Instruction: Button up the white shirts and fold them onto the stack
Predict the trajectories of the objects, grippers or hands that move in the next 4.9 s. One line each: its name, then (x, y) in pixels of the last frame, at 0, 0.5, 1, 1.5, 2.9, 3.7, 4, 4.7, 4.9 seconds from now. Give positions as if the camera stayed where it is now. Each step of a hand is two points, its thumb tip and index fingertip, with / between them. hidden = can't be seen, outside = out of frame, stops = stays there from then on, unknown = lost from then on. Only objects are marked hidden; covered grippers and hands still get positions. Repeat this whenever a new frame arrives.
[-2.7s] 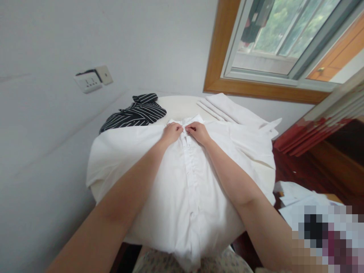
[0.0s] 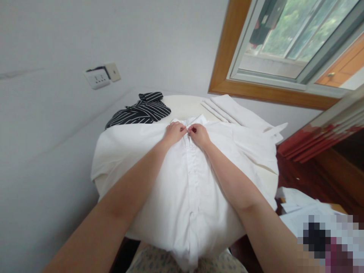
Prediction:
left hand: (185, 129)/(185, 131) (185, 128)/(186, 131) (186, 129)/(186, 128) (185, 127)/(183, 127) (188, 146)/(185, 145) stops
right hand: (190, 131)/(188, 131) (189, 127)/(189, 132) (189, 126)/(191, 132) (189, 126)/(189, 131) (193, 147)/(193, 148) (192, 146)/(193, 151) (191, 147)/(190, 150) (184, 154)/(192, 146) (188, 151)/(192, 145)

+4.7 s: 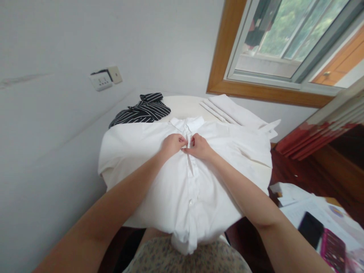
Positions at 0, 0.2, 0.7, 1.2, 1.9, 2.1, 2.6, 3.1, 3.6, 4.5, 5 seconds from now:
right hand: (184, 150)/(191, 143) (187, 147)/(190, 142) (192, 141)/(191, 142) (188, 141)/(187, 142) (189, 142)/(187, 143) (190, 142)/(187, 143) (188, 142)/(187, 142) (187, 142)/(187, 143) (189, 143)/(186, 142) (187, 140)/(188, 143) (188, 139)/(188, 144)

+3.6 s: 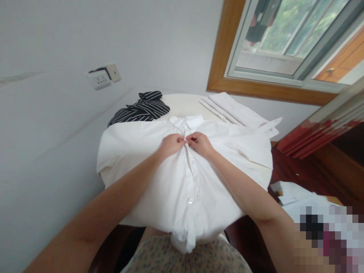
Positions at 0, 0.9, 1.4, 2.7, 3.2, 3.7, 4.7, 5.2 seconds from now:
left hand: (184, 141)/(184, 142) (185, 140)/(184, 141) (184, 141)/(183, 142) (181, 124)/(181, 119) (181, 124)/(184, 122) (190, 119)/(183, 121) (185, 116)/(185, 114) (184, 114)/(185, 115)
right hand: (188, 141)/(185, 141) (186, 138)/(187, 141) (187, 138)/(187, 142) (194, 126)/(198, 120) (200, 127)/(204, 122) (200, 127)/(201, 123) unknown

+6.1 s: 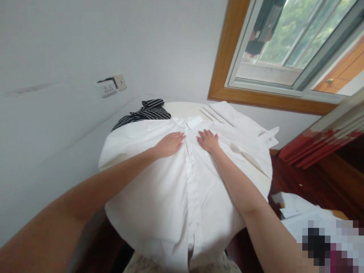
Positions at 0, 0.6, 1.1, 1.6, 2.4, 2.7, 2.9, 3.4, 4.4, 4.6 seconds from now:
left hand: (183, 143)/(187, 137) (183, 149)/(185, 149) (187, 152)/(187, 154) (188, 152)/(186, 155) (187, 153)/(186, 156) (188, 153)/(185, 156) (187, 152)/(185, 155) stops
right hand: (198, 137)/(199, 132) (188, 158)/(190, 153) (190, 156)/(192, 157) (196, 154)/(195, 157) (192, 154)/(191, 156) (192, 155)/(191, 157) (193, 155)/(191, 156) (192, 155)/(189, 157) stops

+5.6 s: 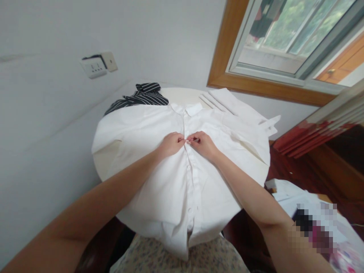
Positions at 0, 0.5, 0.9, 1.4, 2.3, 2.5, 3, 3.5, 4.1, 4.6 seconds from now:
white button-up shirt: (188, 160) (189, 160) (189, 160) (188, 161) (187, 161) (186, 158) (188, 159) (189, 147) stops
left hand: (184, 140)/(183, 145) (185, 140)/(183, 145) (184, 140)/(182, 144) (184, 142)/(182, 146) (153, 109)/(150, 105) (158, 107)/(153, 104) (160, 101)/(159, 102) (157, 76)/(155, 76) (182, 130)/(183, 124) (183, 136)/(185, 129)
right hand: (188, 141)/(186, 143) (188, 139)/(190, 146) (188, 138)/(189, 146) (192, 146)/(190, 148) (205, 121)/(203, 117) (204, 111)/(202, 107) (206, 106)/(205, 105) (205, 87)/(201, 83) (191, 129)/(189, 122) (192, 134)/(188, 130)

